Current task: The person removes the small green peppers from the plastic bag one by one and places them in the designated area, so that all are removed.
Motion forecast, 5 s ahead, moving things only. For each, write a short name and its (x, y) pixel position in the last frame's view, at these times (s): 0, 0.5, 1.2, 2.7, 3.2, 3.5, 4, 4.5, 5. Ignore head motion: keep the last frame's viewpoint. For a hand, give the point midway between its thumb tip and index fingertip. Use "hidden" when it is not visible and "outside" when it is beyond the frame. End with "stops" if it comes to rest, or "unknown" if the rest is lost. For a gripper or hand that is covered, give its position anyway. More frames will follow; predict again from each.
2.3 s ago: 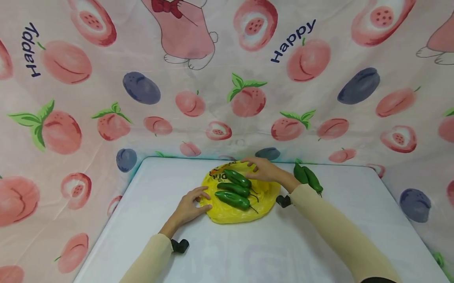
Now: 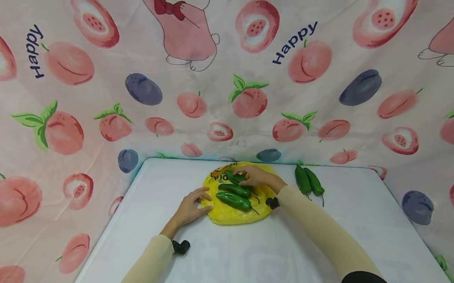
small green pepper: (238, 178) (238, 179) (245, 175) (285, 168) (303, 167) (315, 169) (333, 175) stops
right hand: (237, 180) (237, 180) (244, 177) (285, 169) (303, 168) (314, 169) (332, 173) stops

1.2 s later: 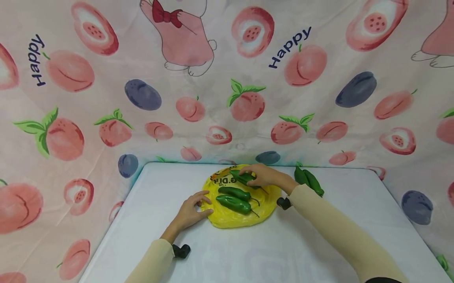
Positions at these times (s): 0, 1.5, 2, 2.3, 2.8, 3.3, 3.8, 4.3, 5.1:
small green pepper: (244, 178) (283, 170) (302, 169) (313, 170) (332, 176) (335, 178) (333, 178) (329, 179) (325, 183)
right hand: (243, 180) (284, 171) (302, 170) (313, 170) (331, 174) (334, 178) (332, 175) (328, 176) (324, 180)

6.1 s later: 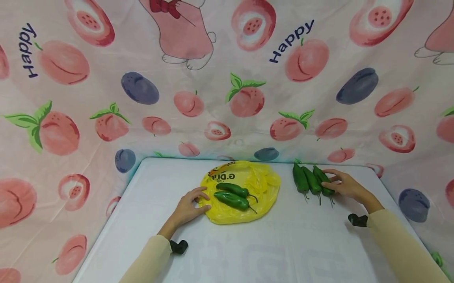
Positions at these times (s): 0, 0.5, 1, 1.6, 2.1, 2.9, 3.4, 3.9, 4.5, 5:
right hand: (322, 177) (324, 179) (324, 178) (321, 174) (315, 169) (295, 167) (280, 165) (267, 163) (252, 164) (239, 168)

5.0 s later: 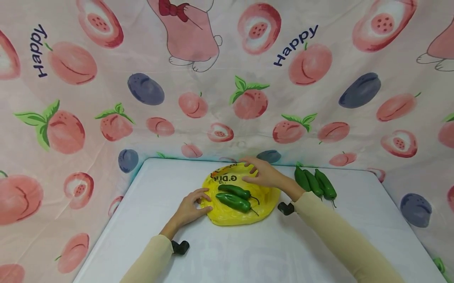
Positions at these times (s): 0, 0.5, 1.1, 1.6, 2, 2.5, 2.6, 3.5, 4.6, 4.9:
small green pepper: (235, 190) (235, 190) (235, 190) (233, 190) (233, 190) (233, 189) (233, 189) (233, 189) (229, 179) (231, 179)
right hand: (241, 170) (236, 174) (231, 185) (231, 188) (230, 190) (230, 191) (230, 191) (230, 189) (226, 176) (229, 175)

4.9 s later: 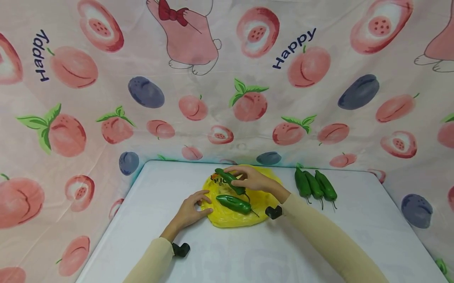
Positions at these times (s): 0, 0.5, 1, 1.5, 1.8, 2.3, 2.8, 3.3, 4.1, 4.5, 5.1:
small green pepper: (231, 181) (239, 183) (257, 187) (280, 194) (295, 199) (312, 209) (317, 217) stops
right hand: (229, 177) (236, 179) (254, 183) (278, 189) (292, 194) (309, 203) (315, 209) (315, 211) (311, 213) stops

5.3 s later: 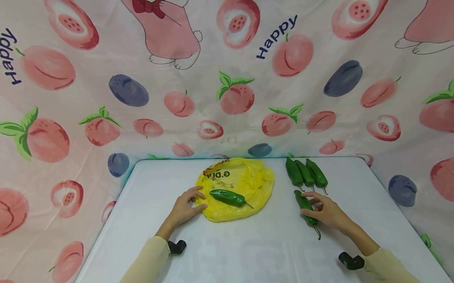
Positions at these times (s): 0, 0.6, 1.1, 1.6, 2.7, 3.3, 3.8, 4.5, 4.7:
right hand: (302, 204) (305, 204) (311, 199) (312, 192) (286, 179) (264, 173) (246, 175) (228, 181) (226, 184)

